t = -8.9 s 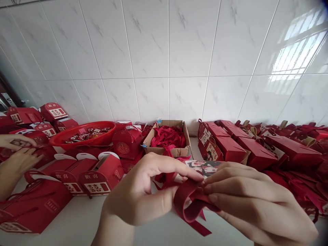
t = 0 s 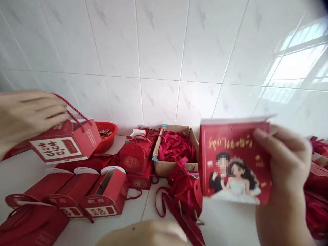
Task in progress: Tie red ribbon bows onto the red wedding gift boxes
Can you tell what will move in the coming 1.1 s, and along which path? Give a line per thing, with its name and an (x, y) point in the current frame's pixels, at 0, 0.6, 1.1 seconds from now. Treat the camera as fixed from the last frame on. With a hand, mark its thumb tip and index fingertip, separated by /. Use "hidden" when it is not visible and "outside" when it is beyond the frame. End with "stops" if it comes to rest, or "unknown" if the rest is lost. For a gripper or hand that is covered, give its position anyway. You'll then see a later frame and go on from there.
red gift box with bride and groom picture: (235, 163) (250, 203) (234, 203)
left hand: (52, 128)/(106, 117) (220, 165)/(220, 150) (208, 163)/(215, 164)
right hand: (252, 133)/(258, 146) (259, 166)/(279, 173) (237, 162)/(236, 162)

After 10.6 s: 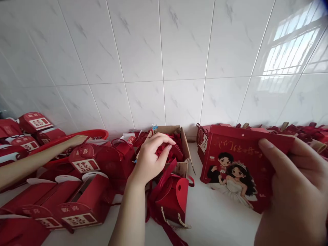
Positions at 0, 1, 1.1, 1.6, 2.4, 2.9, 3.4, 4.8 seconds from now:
red gift box with bride and groom picture: hidden (216, 173) (211, 172) (207, 174) (197, 174) (181, 160) (192, 165) (200, 170)
dark red satin ribbon: hidden (205, 179) (205, 177) (200, 172) (195, 166) (190, 155) (197, 146) (210, 148)
left hand: (169, 145)/(174, 145) (189, 165)/(177, 170) (189, 164)/(174, 171) (182, 160)/(176, 166) (187, 151)/(186, 154) (171, 141)/(170, 145) (178, 144)/(175, 146) (187, 146)/(185, 148)

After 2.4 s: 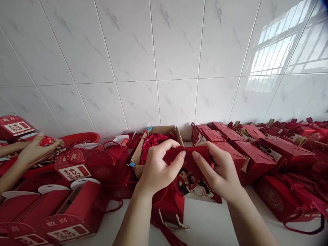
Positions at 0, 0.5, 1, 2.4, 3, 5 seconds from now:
red gift box with bride and groom picture: (194, 174) (178, 161) (189, 165) (197, 169) (212, 194) (196, 167)
dark red satin ribbon: (192, 166) (186, 155) (193, 145) (206, 147) (220, 151) (251, 187)
left hand: (183, 151)/(183, 155) (167, 141)/(165, 146) (174, 145)/(171, 147) (184, 146)/(181, 148) (204, 177)/(205, 179) (200, 180)/(207, 198)
right hand: (194, 154)/(192, 154) (184, 159)/(189, 157) (205, 145)/(203, 145) (220, 151)/(229, 159) (223, 141)/(239, 137) unknown

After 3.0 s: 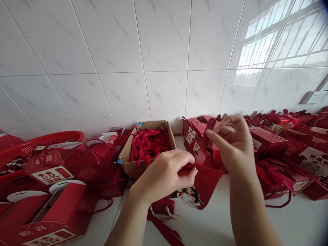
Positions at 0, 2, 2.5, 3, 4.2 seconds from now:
red gift box with bride and groom picture: (197, 186) (180, 161) (180, 160) (168, 158) (164, 161)
dark red satin ribbon: (204, 143) (229, 176) (226, 175) (221, 180) (224, 194)
left hand: (191, 170)/(191, 172) (184, 174)/(189, 191) (187, 175)/(195, 190) (180, 175)/(197, 182) (181, 180)/(192, 186)

